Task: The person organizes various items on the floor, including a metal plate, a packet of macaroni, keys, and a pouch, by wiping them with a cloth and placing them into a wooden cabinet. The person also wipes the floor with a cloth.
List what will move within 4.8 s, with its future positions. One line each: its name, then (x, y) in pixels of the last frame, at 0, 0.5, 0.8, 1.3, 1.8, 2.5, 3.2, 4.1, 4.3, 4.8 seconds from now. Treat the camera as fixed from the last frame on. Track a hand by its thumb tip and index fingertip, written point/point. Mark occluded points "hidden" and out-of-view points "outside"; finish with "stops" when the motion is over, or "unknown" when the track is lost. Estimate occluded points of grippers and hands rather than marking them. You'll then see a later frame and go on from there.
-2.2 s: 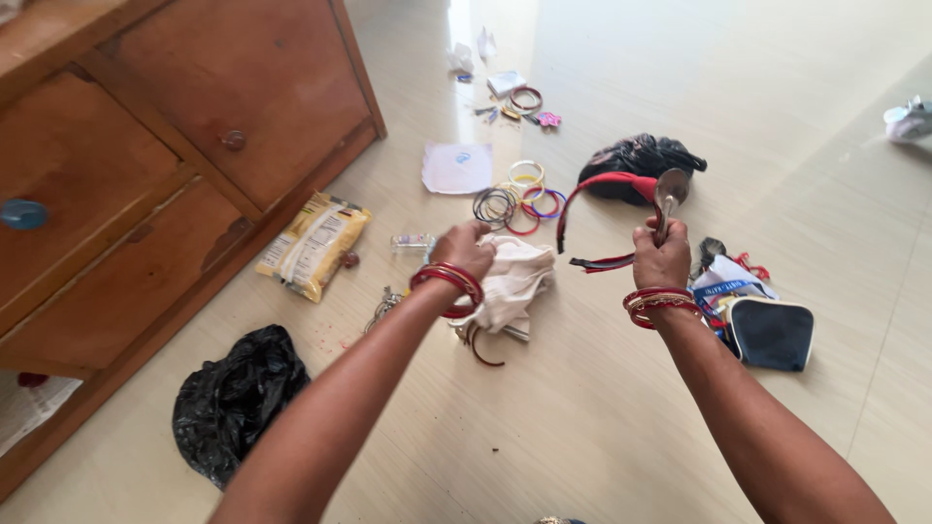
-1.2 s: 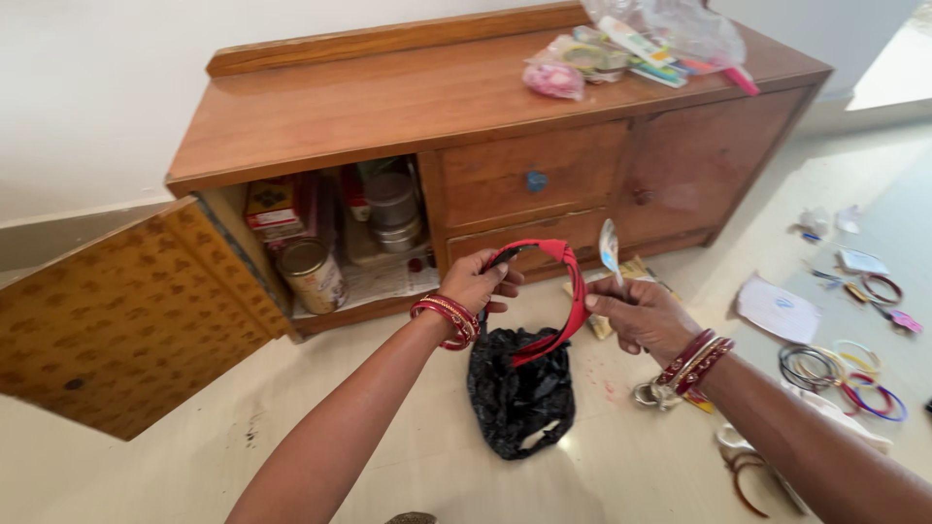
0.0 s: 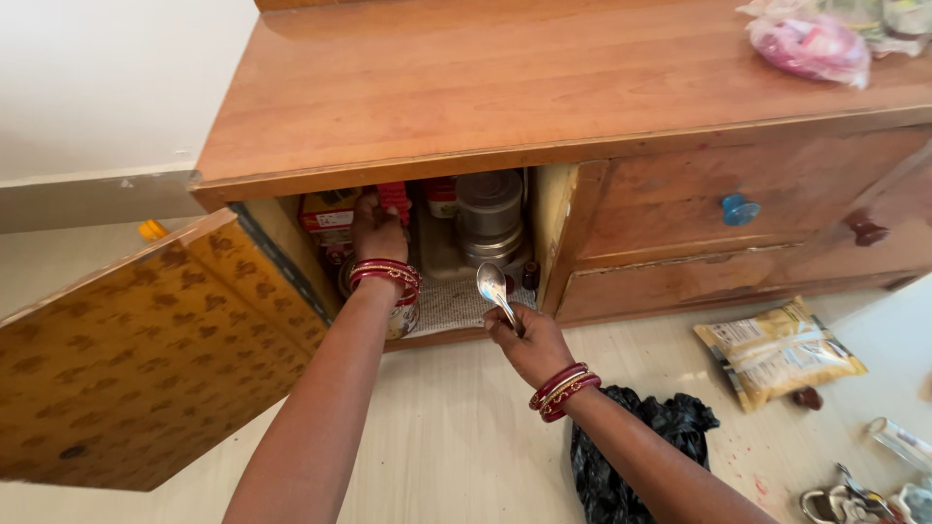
red and black headbands: (393, 201) (402, 206) (407, 208) (415, 213) (415, 201) stops
steel spoon: (497, 294) (492, 267) (472, 264) hidden hidden hidden hidden hidden hidden hidden
yellow and blue macaroni packet: (779, 354) (779, 354) (779, 354) (779, 354) (779, 354) (779, 354) (779, 354) (786, 352) (790, 368) (918, 433)
left hand: (392, 210)/(391, 200) (413, 186)/(404, 190) (418, 208)/(405, 197) (412, 222)/(415, 199) (411, 252)/(420, 214) (409, 308)/(392, 242) (528, 342)/(533, 319) (674, 399)/(677, 399) (675, 394)/(677, 388) (902, 422)/(847, 400)
right hand: (490, 324)/(488, 324) (480, 289)/(489, 307) (486, 294)/(483, 289) (436, 262)/(451, 257) (425, 252)/(430, 238) (423, 269)/(420, 254) (521, 368)/(524, 368) (749, 370)/(793, 380) (785, 381)/(785, 377) outside

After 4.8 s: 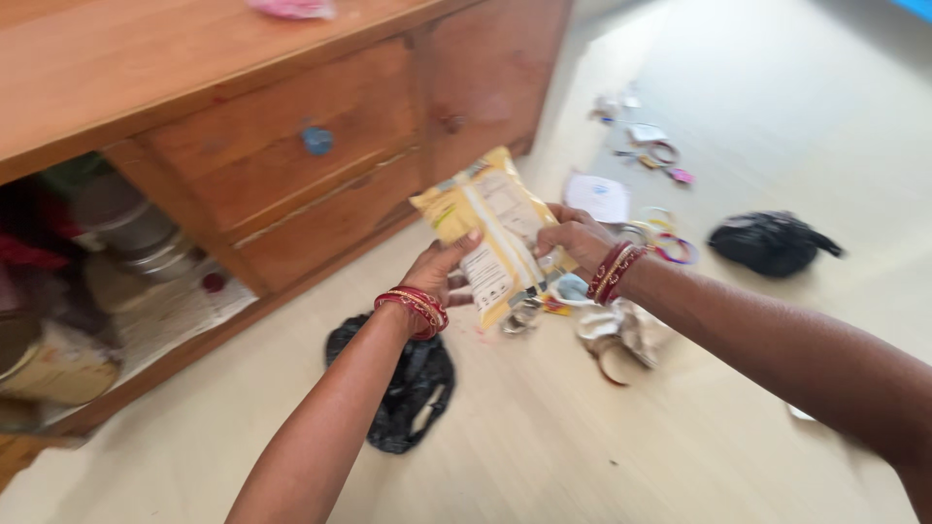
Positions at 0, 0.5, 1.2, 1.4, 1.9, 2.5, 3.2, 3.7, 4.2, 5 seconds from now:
yellow and blue macaroni packet: (492, 236) (516, 255) (546, 235) (560, 245) (537, 149) (514, 97) (548, 152) (543, 158) (532, 212) (515, 214)
white wiping cloth: (623, 329) (637, 312) (646, 202) (621, 171) (637, 181) (655, 142) (649, 261) (604, 126) (638, 90) (583, 153)
left hand: (473, 233)/(471, 236) (507, 237)/(500, 226) (531, 176)/(530, 176) (545, 171)/(551, 170) (537, 139)/(548, 131) (512, 104)/(506, 86) (506, 93)/(513, 99) (561, 91)/(565, 92) (478, 123)/(531, 124) (479, 155)/(519, 147)
right hand: (538, 248)/(518, 222) (639, 328)/(658, 301) (609, 198)/(619, 164) (600, 188)/(615, 132) (586, 230)/(591, 158) (604, 182)/(645, 110) (647, 151)/(615, 142) (589, 177)/(601, 153) outside (576, 143)/(568, 100)

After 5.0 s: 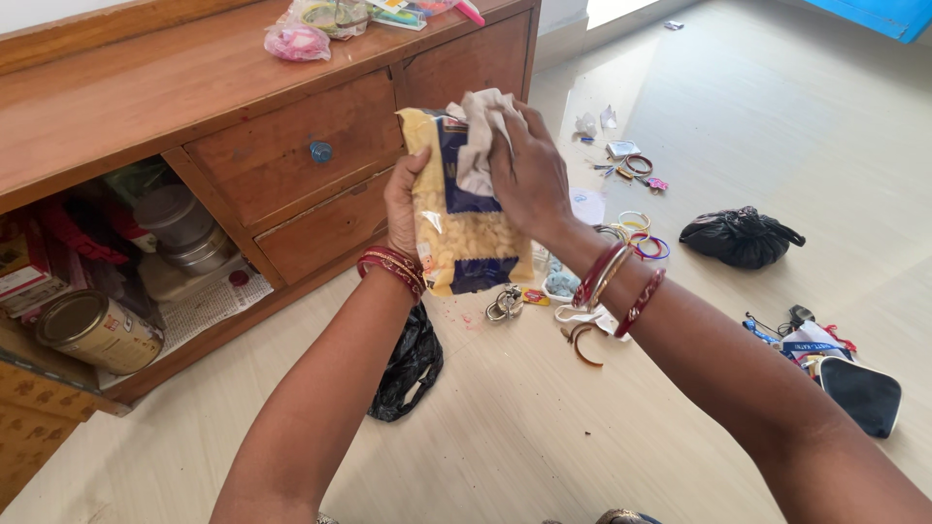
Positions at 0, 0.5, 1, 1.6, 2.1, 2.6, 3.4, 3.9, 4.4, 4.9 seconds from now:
yellow and blue macaroni packet: (466, 204) (420, 152) (442, 166) (440, 165) (454, 188) (422, 150) (438, 257) (423, 247) (368, 170) (354, 161)
white wiping cloth: (484, 138) (402, 212) (537, 166) (535, 190) (515, 132) (493, 169) (457, 142) (486, 180) (442, 170) (443, 185)
left hand: (423, 152)/(459, 147) (350, 147)/(402, 127) (382, 123)/(408, 112) (364, 126)/(402, 110) (425, 168)/(415, 144) (400, 162)/(392, 153) (446, 234)/(444, 214) (437, 232)/(436, 208) (358, 155)/(354, 147) (335, 160)/(322, 152)
right hand: (497, 138)/(491, 108) (436, 253)/(415, 210) (558, 128)/(530, 128) (494, 179)/(491, 167) (487, 127)/(495, 118) (481, 142)/(478, 145) (441, 141)/(437, 96) (474, 170)/(477, 153) (416, 172)/(432, 141) (415, 162)/(405, 179)

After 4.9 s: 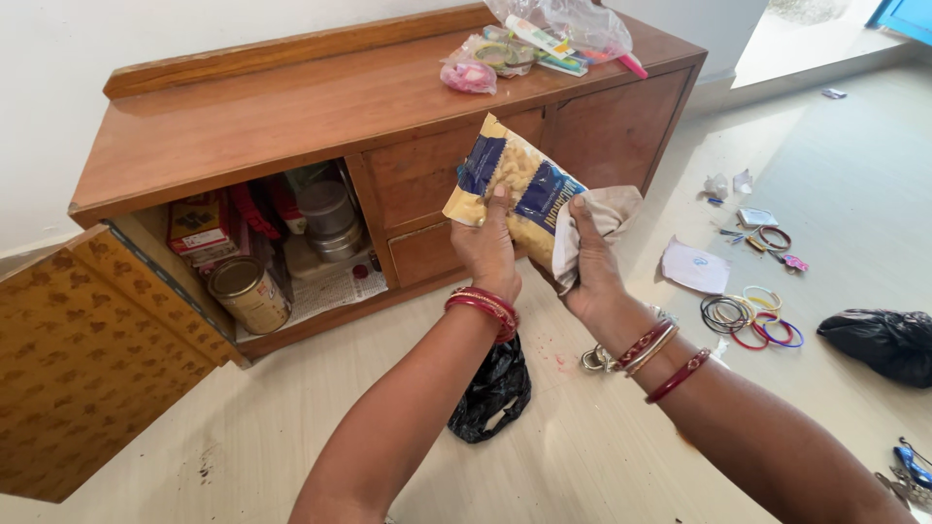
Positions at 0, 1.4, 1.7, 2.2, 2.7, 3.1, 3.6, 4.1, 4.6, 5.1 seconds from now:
yellow and blue macaroni packet: (521, 194) (272, 262) (235, 229) (257, 222) (273, 217) (255, 214) (236, 205) (236, 205) (236, 205) (206, 205)
white wiping cloth: (593, 229) (473, 412) stops
left hand: (501, 189)/(488, 180) (273, 262)/(241, 244) (235, 230)/(200, 206) (253, 196)/(243, 201) (255, 211)/(249, 207) (236, 233)/(238, 216) (228, 238)/(231, 212) (259, 299)/(260, 253) (246, 304)/(255, 262) (237, 304)/(238, 261)
right hand: (578, 205)/(554, 216) (328, 268)/(322, 272) (282, 232)/(278, 236) (276, 218)/(270, 210) (277, 235)/(272, 230) (259, 244)/(270, 209) (316, 272)/(302, 260) (412, 345)/(402, 326) (326, 294)/(319, 276) (218, 217)/(205, 193)

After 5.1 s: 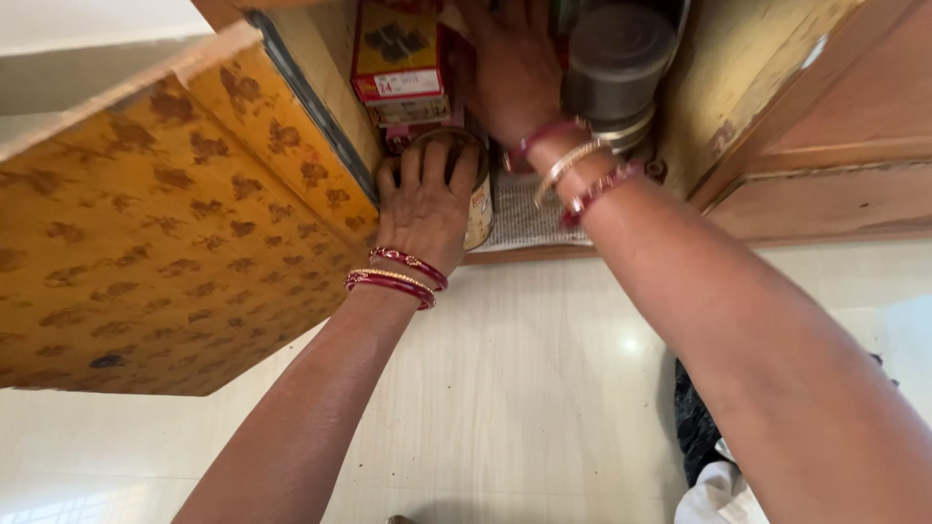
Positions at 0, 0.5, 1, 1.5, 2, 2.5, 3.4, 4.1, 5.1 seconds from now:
red and black headbands: (473, 59) (473, 59) (473, 59) hidden hidden hidden hidden hidden (652, 83)
yellow and blue macaroni packet: (459, 22) (480, 4) (482, 39) (485, 85) (482, 118) (491, 113) (476, 56) (453, 52) (534, 61)
clear plastic container: (617, 61) (617, 61) (617, 61) (630, 122) (614, 406) (616, 438) (615, 50) (621, 69) (621, 69)
left hand: (448, 209)/(470, 141) (444, 212)/(466, 142) (446, 204)/(464, 145) (481, 154)/(472, 116) (445, 111)/(426, 92) (438, 132)/(431, 110) (404, 61)/(392, 29) (400, 45)/(379, 4) (447, 13)/(440, 9)
right hand: (461, 51)/outside (497, 11)/(500, 3) (509, 43)/(515, 11) (539, 122)/(498, 74) (539, 230)/(557, 159) (643, 474)/(591, 381) (560, 146)/(566, 94) (495, 75)/(498, 58) (686, 93)/(666, 94)

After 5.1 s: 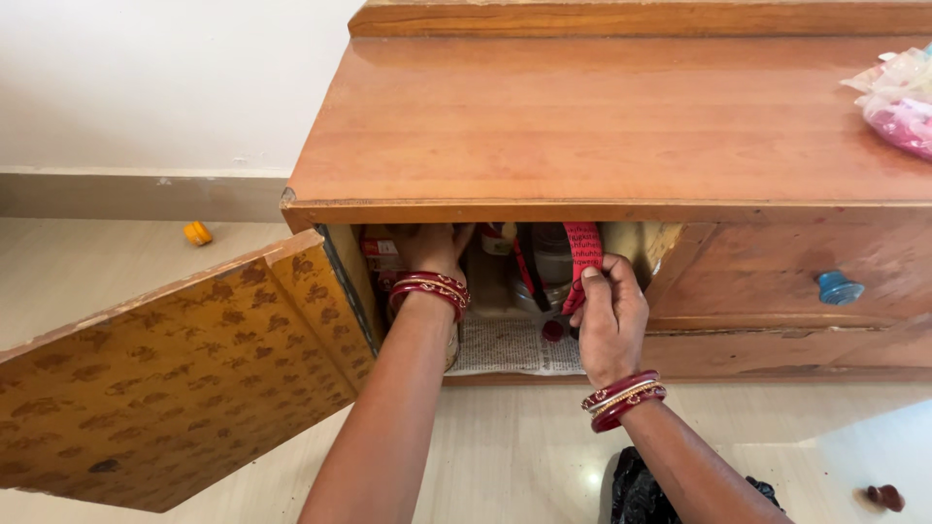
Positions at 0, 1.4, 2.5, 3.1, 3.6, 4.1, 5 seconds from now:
red and black headbands: (568, 262) (548, 267) (559, 265) (507, 266) (459, 244) (447, 236) hidden
left hand: (432, 201)/(427, 196) (484, 237)/(481, 218) (486, 198)/(472, 190) (439, 235)/(429, 224) (430, 254)/(417, 235) (459, 242)/(421, 207) (445, 237)/(421, 190)
right hand: (590, 270)/(578, 267) (570, 287)/(561, 282) (577, 285)/(566, 278) (533, 309)/(533, 306) (495, 253)/(496, 237) (498, 221)/(501, 211) (511, 281)/(509, 258)

